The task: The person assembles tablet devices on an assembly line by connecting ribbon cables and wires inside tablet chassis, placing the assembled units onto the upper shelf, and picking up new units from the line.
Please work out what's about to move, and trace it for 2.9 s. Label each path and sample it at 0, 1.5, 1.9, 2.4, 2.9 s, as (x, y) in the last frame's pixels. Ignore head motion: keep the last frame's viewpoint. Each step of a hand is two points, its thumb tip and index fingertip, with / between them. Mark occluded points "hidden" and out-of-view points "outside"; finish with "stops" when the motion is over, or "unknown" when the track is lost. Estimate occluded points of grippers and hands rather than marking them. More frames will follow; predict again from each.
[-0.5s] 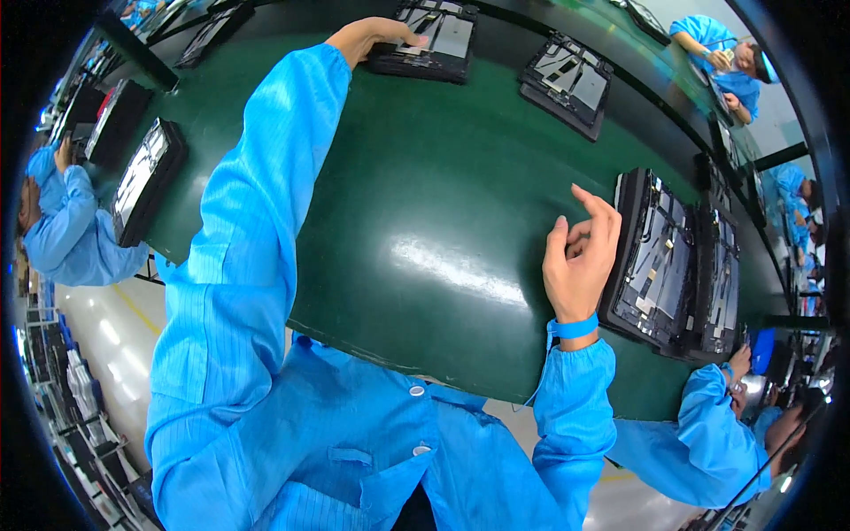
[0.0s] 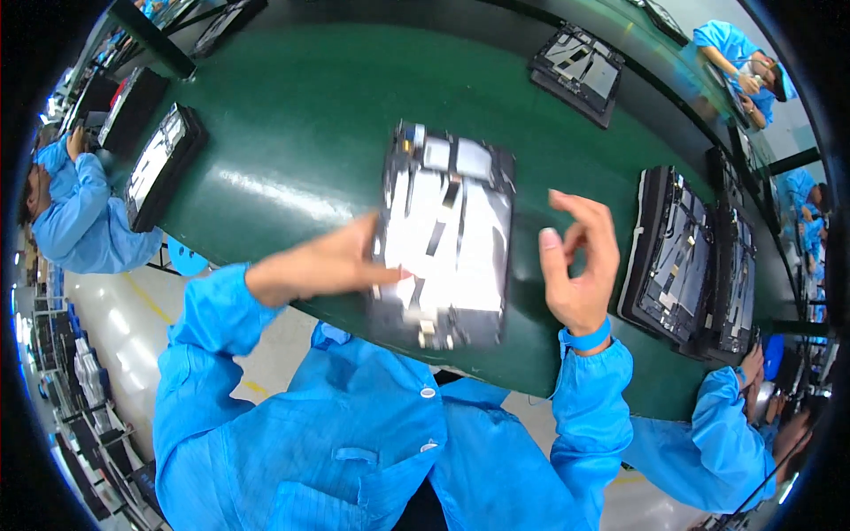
open tablet chassis with ribbon cables: (445, 236) (447, 304) stops
left hand: (408, 262)/(416, 212) (405, 267)/(387, 275) (406, 265)/(387, 274) (408, 267)/(390, 277) (411, 266)/(393, 276)
right hand: (546, 238)/(552, 197) (451, 214)/(457, 211) (461, 233)/(464, 223) (456, 235)/(465, 229) (464, 254)/(473, 242)

